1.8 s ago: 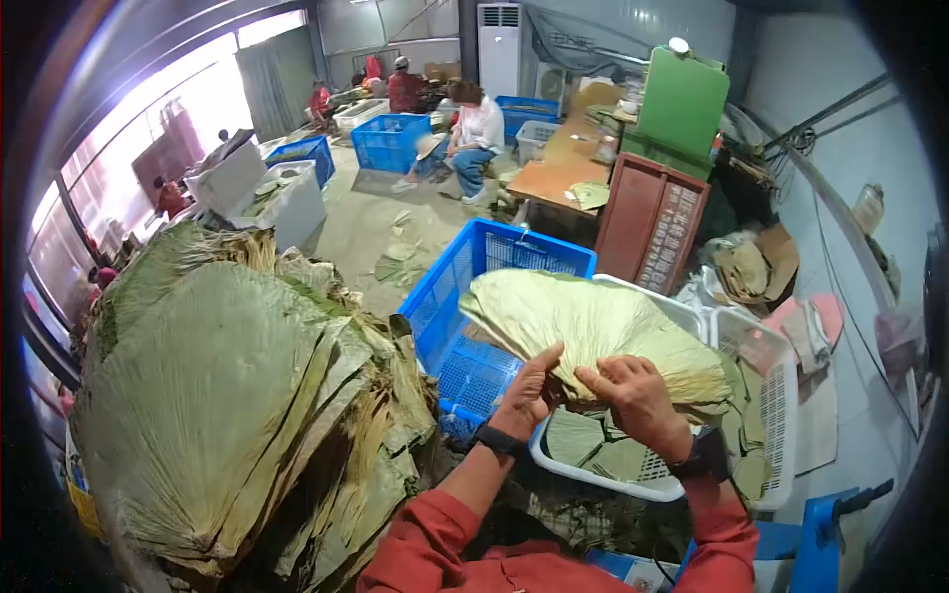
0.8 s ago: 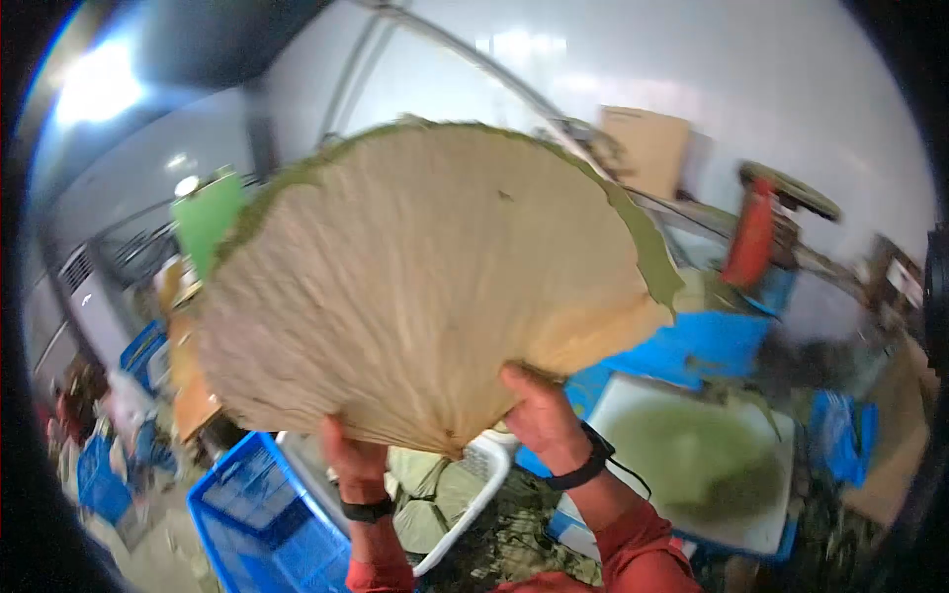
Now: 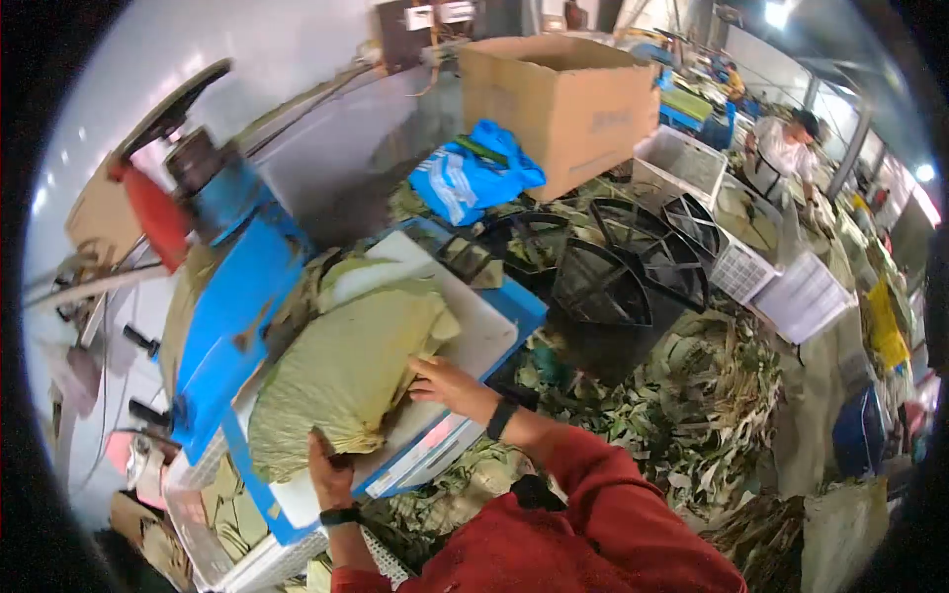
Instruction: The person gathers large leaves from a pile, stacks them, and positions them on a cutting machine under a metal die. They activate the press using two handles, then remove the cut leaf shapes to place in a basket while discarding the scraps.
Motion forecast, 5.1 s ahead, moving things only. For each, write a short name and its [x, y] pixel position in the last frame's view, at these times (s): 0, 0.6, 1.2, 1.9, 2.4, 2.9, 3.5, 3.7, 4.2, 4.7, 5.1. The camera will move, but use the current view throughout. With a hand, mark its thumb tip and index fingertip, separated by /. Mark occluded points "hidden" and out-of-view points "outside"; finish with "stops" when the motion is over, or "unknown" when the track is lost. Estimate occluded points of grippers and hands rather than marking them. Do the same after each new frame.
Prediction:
fan-shaped stack of pale green leaves: [348, 371] [345, 378] [342, 401] [353, 385] stops
large black fan-shaped cutting die: [601, 285] [599, 287] [355, 366] [356, 378] [358, 377] [336, 392] [333, 396] [337, 395] [360, 379] [374, 372] [375, 371]
small black rectangular cutting die: [472, 261] [472, 261] [472, 261] [472, 261] [472, 261] [472, 261] [462, 257] [472, 250] [404, 330] [415, 338] [411, 340]
left hand: [309, 436]/[322, 424] [319, 439]/[326, 432] [331, 442]/[340, 436] [287, 479]/[275, 468] [308, 418]/[280, 415] [300, 428]/[274, 420] [298, 432]/[272, 425] [299, 429]/[273, 421] [302, 428]/[271, 420] [305, 431]/[270, 420] [308, 433]/[271, 420]
right hand: [419, 372]/[412, 367] [604, 293]/[605, 274] [354, 365]/[330, 361] [349, 373]/[319, 365] [388, 337]/[395, 309] [383, 341]/[388, 312] [480, 252]/[485, 253] [490, 245]/[486, 240] [431, 331]/[429, 331] [436, 361]/[437, 345] [427, 363]/[438, 331]

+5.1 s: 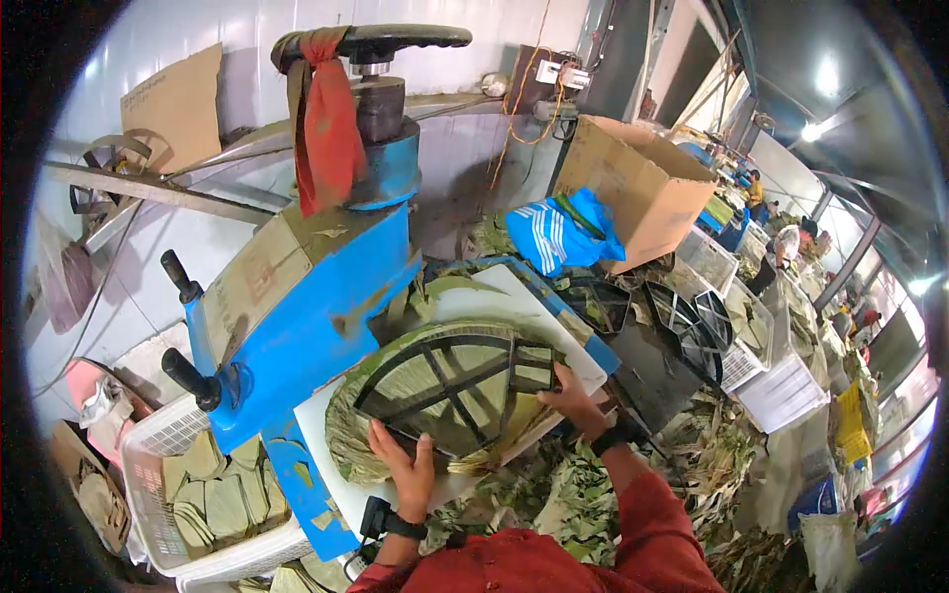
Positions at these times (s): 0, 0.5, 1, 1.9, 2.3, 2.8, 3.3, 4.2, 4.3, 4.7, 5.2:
large black fan-shaped cutting die: [442, 390] [437, 387] [455, 365] stops
blue press swing arm with two handles: [297, 319] [297, 319] [288, 303] [371, 332] [407, 331] [419, 323] [391, 336] [340, 359] [308, 301] stops
bunch of ragged leaf scraps: hidden hidden hidden hidden hidden hidden hidden hidden hidden [483, 453] [419, 395]
left hand: [424, 440]/[375, 420] [427, 440]/[376, 421] [177, 382]/[165, 365] [269, 447]/[262, 417] [367, 447]/[367, 419] [445, 434]/[414, 386] unknown
right hand: [540, 391]/[548, 364] [539, 394]/[553, 360] [533, 390]/[543, 367] [561, 380]/[535, 350] [579, 351]/[550, 333] [588, 328]/[565, 300] unknown

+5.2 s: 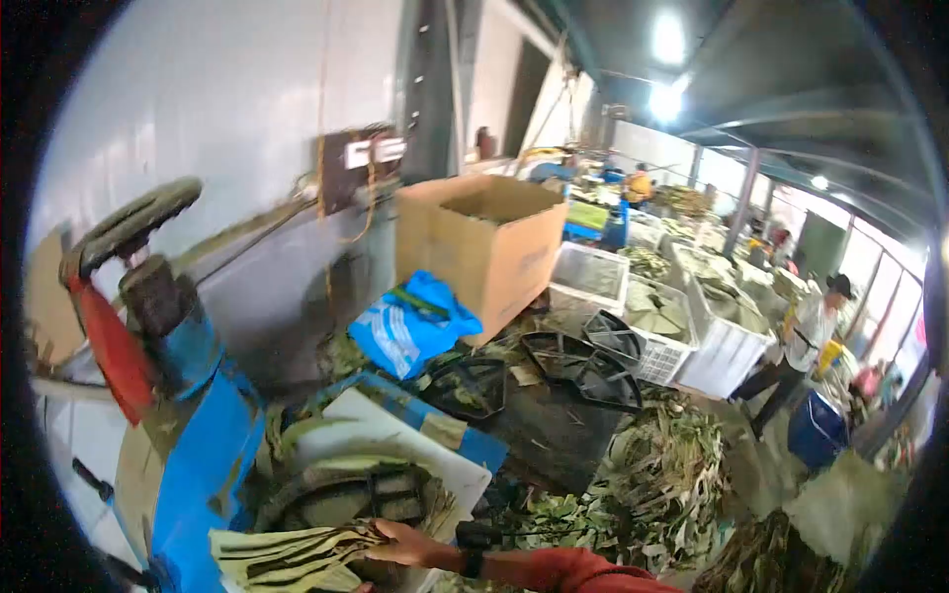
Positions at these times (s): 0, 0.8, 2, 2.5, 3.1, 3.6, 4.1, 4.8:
fan-shaped stack of pale green leaves: [348, 507] [348, 507] [348, 507] [348, 507] [348, 507] [326, 541] [340, 553] [382, 585]
large black fan-shaped cutting die: [338, 501] [338, 501] [338, 501] [338, 501] [320, 549] [391, 500] [566, 428] [555, 447]
bunch of ragged leaf scraps: [297, 556] [266, 496] hidden hidden hidden hidden hidden hidden
left hand: outside/[371, 582] [383, 529]/[379, 510] unknown
right hand: [369, 555]/[364, 532] [319, 492]/[308, 463] unknown

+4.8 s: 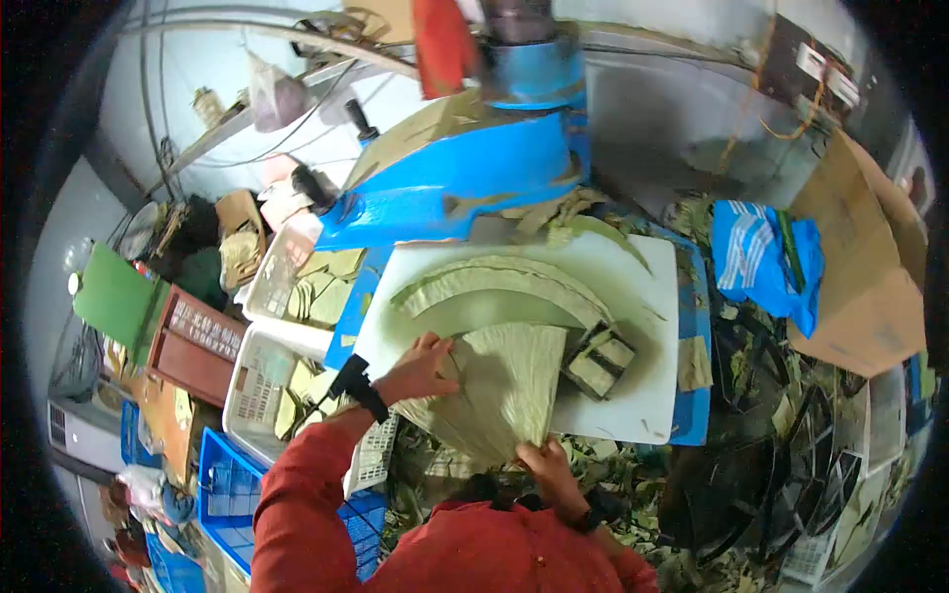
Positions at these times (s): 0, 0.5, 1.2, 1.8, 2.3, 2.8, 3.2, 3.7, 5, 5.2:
fan-shaped stack of pale green leaves: [492, 385] [477, 382] [335, 437] [311, 432] [304, 527] [338, 551] stops
small black rectangular cutting die: [599, 362] [599, 362] [599, 362] [599, 362] [599, 362] [599, 362] [599, 362] [602, 353] [635, 351] [657, 340]
left hand: [454, 390]/[449, 339] [355, 411]/[357, 384] [307, 469]/[313, 461] [278, 468]/[282, 460] [309, 510]/[316, 502] [313, 506]/[319, 498] [322, 478]/[328, 471] [425, 408]/[437, 406] [356, 475]/[368, 460] [365, 490]/[368, 483]
right hand: [526, 446]/[522, 435] [469, 423]/[481, 397] [322, 478]/[304, 465] [270, 454]/[270, 442] [234, 511]/[235, 511] [261, 507]/[265, 504] [250, 476]/[249, 475] [546, 383]/[551, 371] [612, 387]/[616, 346] [640, 377]/[629, 339]

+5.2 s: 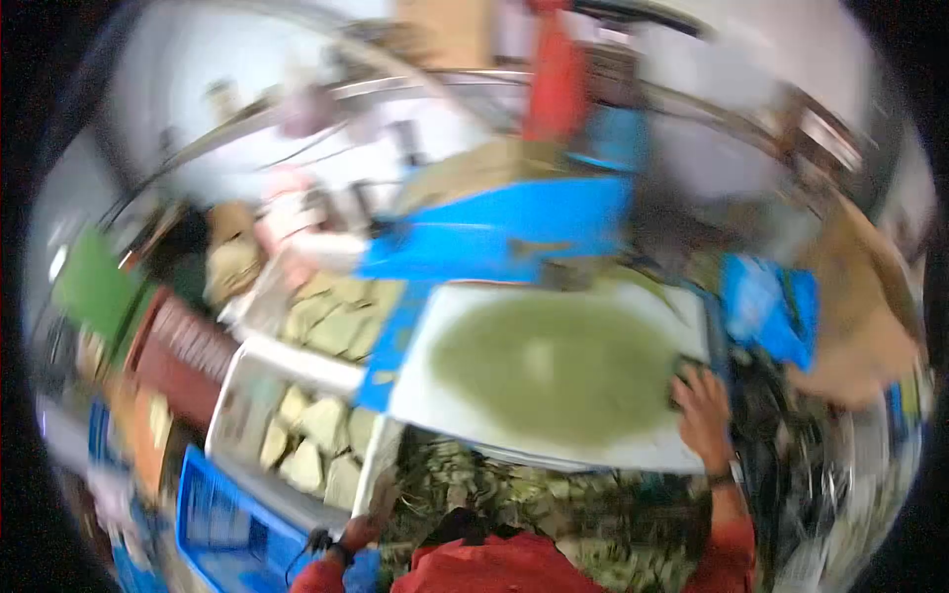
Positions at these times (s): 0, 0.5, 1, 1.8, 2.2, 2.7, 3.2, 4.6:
left hand: [378, 531]/[379, 524] [404, 526]/[407, 526] outside unknown
right hand: [685, 414]/[678, 382] [370, 521]/[354, 515] outside unknown

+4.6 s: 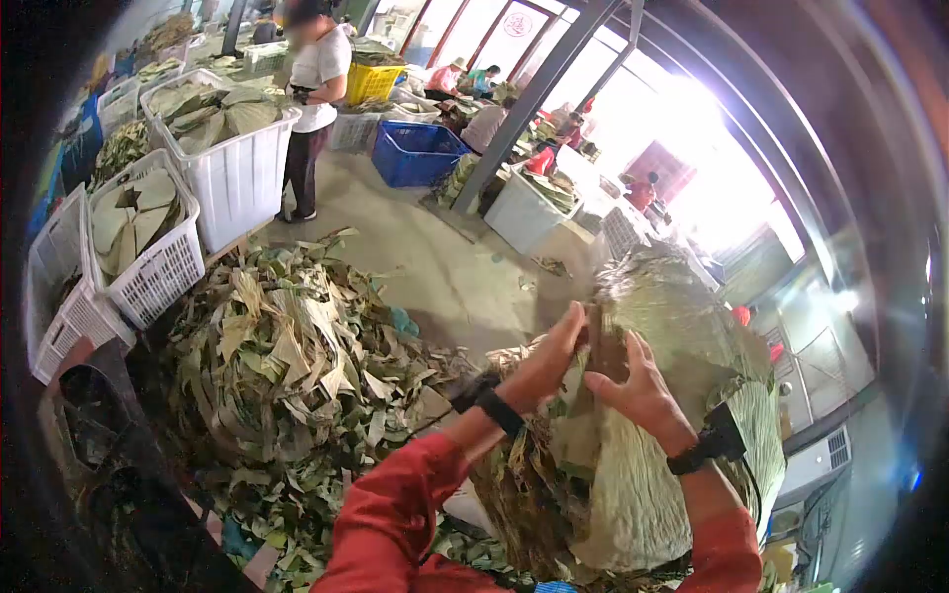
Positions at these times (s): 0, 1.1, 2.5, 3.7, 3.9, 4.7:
thick stack of large olive leaves: [645, 400] [661, 394] [836, 512] hidden hidden hidden
left hand: [577, 303]/[605, 310] [610, 308]/[613, 302] outside unknown
right hand: [595, 380]/[630, 333] [714, 349]/[708, 333] unknown

